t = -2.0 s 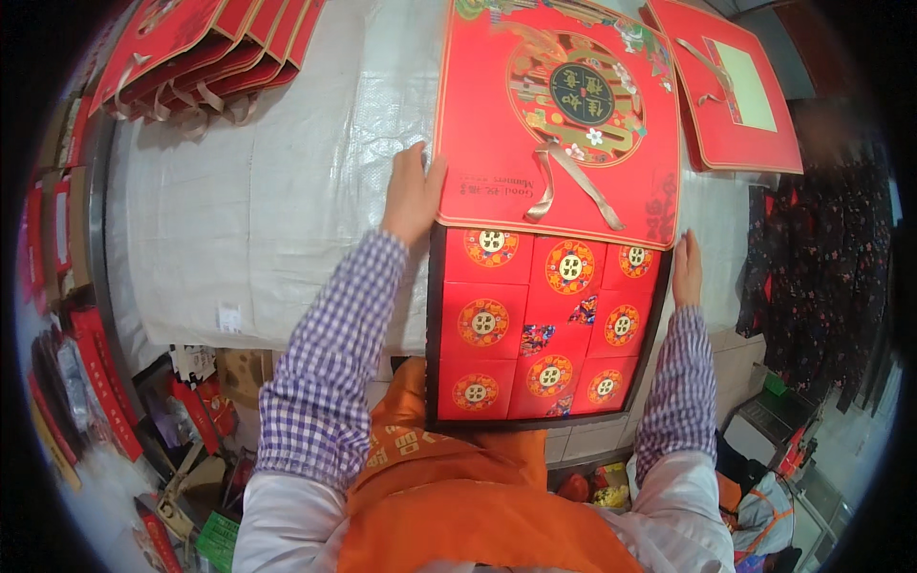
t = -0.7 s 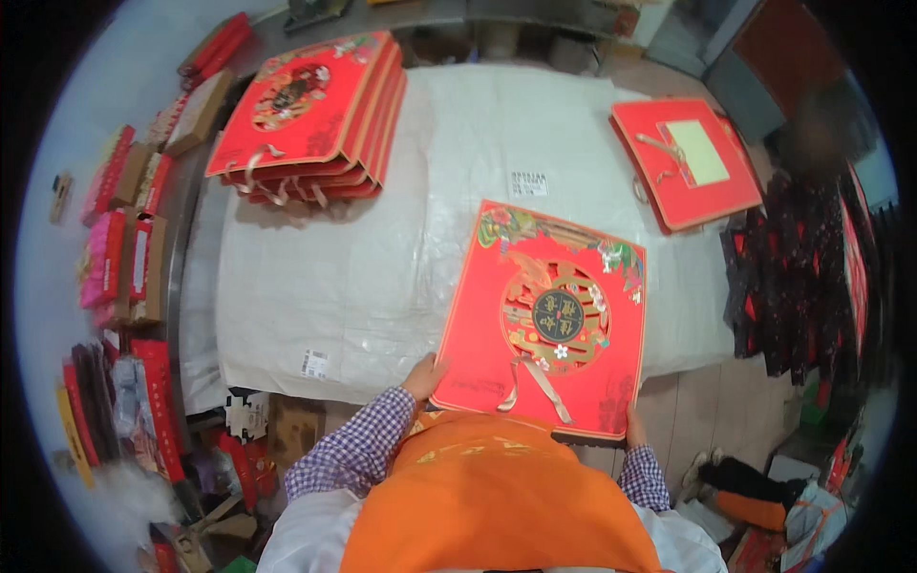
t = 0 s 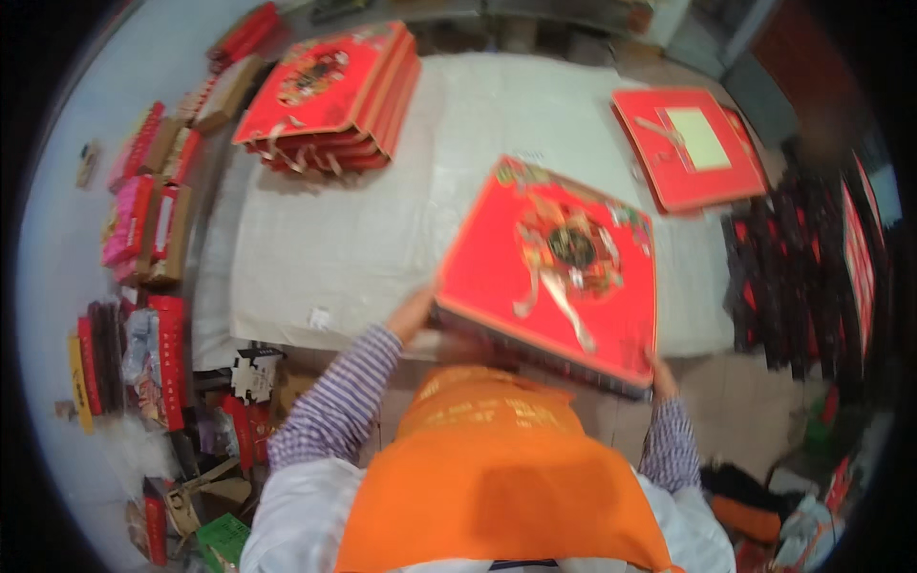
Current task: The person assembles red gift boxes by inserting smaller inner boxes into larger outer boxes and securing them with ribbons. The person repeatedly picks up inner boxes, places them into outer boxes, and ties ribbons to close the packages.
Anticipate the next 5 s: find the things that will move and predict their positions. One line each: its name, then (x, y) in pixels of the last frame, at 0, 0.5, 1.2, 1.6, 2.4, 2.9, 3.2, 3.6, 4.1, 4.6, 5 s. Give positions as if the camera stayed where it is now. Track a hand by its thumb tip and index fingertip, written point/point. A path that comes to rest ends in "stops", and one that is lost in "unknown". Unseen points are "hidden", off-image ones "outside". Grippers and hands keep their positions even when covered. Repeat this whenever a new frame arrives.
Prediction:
red outer gift box with ribbon handles: (556, 272) (577, 248) (600, 238) (625, 241) (591, 193) (574, 223) (601, 190) (514, 206) (444, 253) (488, 222) (498, 133)
black floral inner tray of red boxes: (537, 358) (559, 298) (587, 251) (593, 264) (572, 221) (590, 182) (638, 156) (459, 232) hidden hidden hidden
left hand: (441, 279)/(456, 290) (421, 185)/(458, 212) (542, 238)/(549, 263) (547, 270)/(546, 303) (486, 222)/(534, 236) (522, 20)/(550, 26) outside (305, 210)/(339, 204) (390, 344)/(404, 357) (460, 307)/(469, 309) (447, 231)/(457, 232)
right hand: (648, 346)/(638, 347) (692, 322)/(672, 331) (708, 307)/(700, 330) (651, 224)/(637, 277) (662, 115)/(653, 138) (693, 120)/(684, 89) (663, 274)/(631, 285) (600, 248)/(566, 246) (528, 284)/(527, 278) (583, 273)/(590, 265) (630, 217)/(632, 212)

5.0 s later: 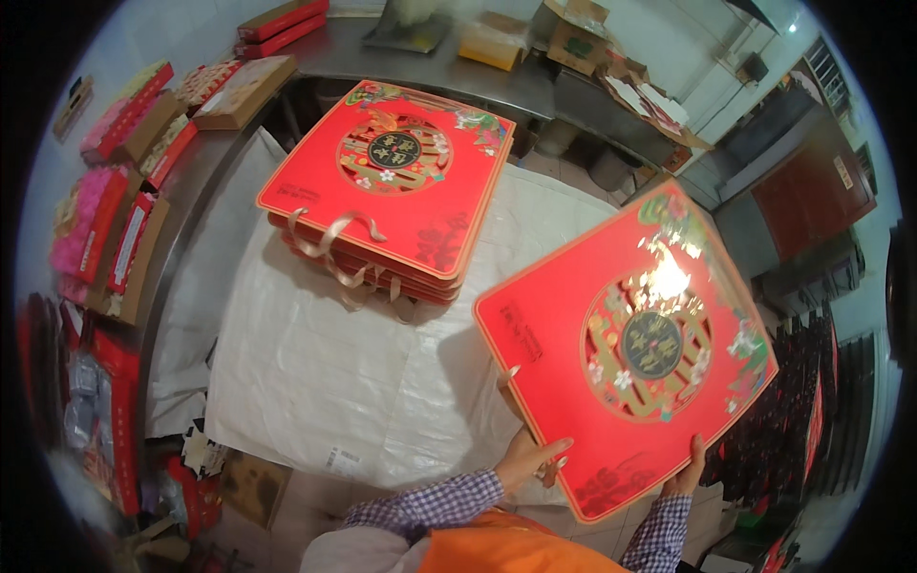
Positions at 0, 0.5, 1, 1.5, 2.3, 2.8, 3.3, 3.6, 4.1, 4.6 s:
red outer gift box with ribbon handles: (633, 351) (441, 162) (380, 153) (407, 154) (475, 165) stops
red outer gift box with ribbon handles: (705, 322) (705, 322) (705, 322) (705, 322) (705, 322) (706, 323) (692, 387) (743, 380) (680, 380) (676, 408)
left hand: (567, 442)/(564, 436) (429, 280)/(424, 274) (358, 238)/(357, 236) (348, 232)/(352, 244) (469, 451)/(466, 442) (598, 422)/(593, 413) (629, 411)/(650, 404) (679, 382)/(690, 368) (623, 441)/(626, 433) (617, 459)/(617, 462)
right hand: (701, 435)/(695, 422) (592, 209)/(579, 205) (476, 164)/(467, 172) (473, 171)/(470, 178) (668, 394)/(668, 398) (671, 369)/(669, 376) (687, 457)/(684, 448) (746, 424)/(778, 404) (638, 451)/(655, 425) (660, 460)/(668, 439)

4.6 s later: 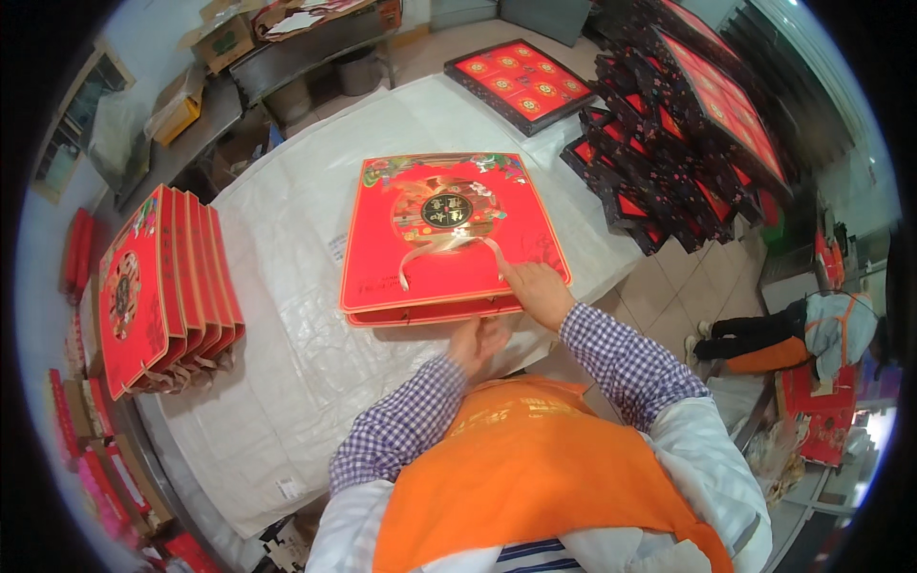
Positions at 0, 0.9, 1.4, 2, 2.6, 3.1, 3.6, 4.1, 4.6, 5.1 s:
red outer gift box with ribbon handles: (450, 232) (408, 250) (427, 232) (427, 232) (427, 232) (427, 232) (452, 121) (447, 96) (439, 106) (463, 102)
black floral inner tray of red boxes: (721, 107) (712, 113) (695, 119) (714, 166) (706, 184) (718, 199) (721, 211) (705, 209) (707, 213) (717, 206)
left hand: (480, 319)/(491, 320) (442, 326)/(424, 318) (557, 232)/(543, 215) (647, 108)/(640, 104) (608, 177)/(586, 152) (603, 176)/(580, 167) (587, 149)/(567, 128) (568, 129)/(570, 115) (561, 135)/(562, 122) (596, 130)/(599, 124)
right hand: (518, 288)/(504, 260) (779, 197)/(778, 207) (779, 190)/(771, 194) (782, 268)/(768, 256) (771, 295)/(756, 290) (778, 308)/(763, 303) (784, 302)/(764, 304) (753, 312)/(735, 313) (751, 321)/(734, 325) (763, 308)/(743, 312)

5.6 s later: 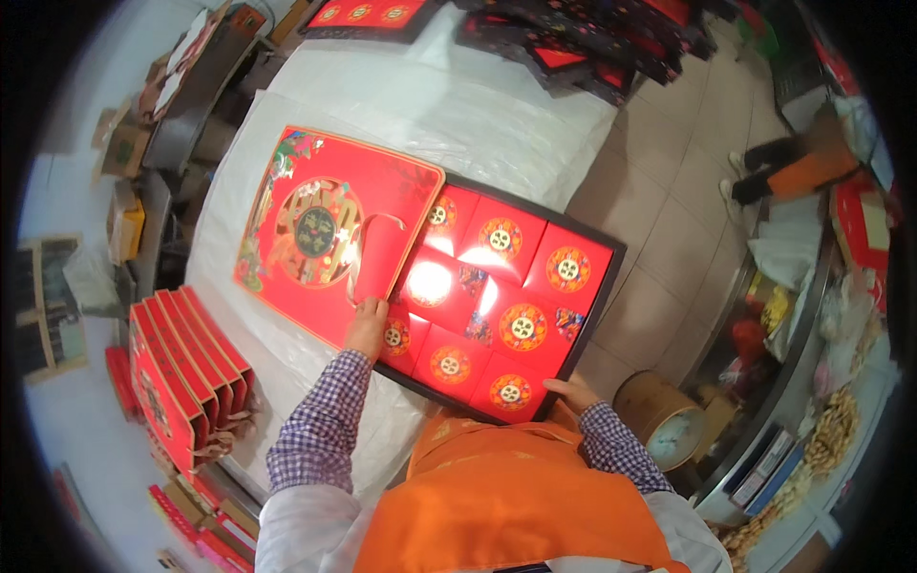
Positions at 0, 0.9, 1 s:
red outer gift box with ribbon handles: (332, 236) (389, 226) (390, 228)
black floral inner tray of red boxes: (480, 298) (489, 316) (489, 317)
left hand: (379, 322)/(382, 308) (341, 333)/(355, 332) (341, 334)/(356, 331)
right hand: (543, 384)/(543, 358) (474, 150)/(482, 155) (470, 146)/(477, 157)

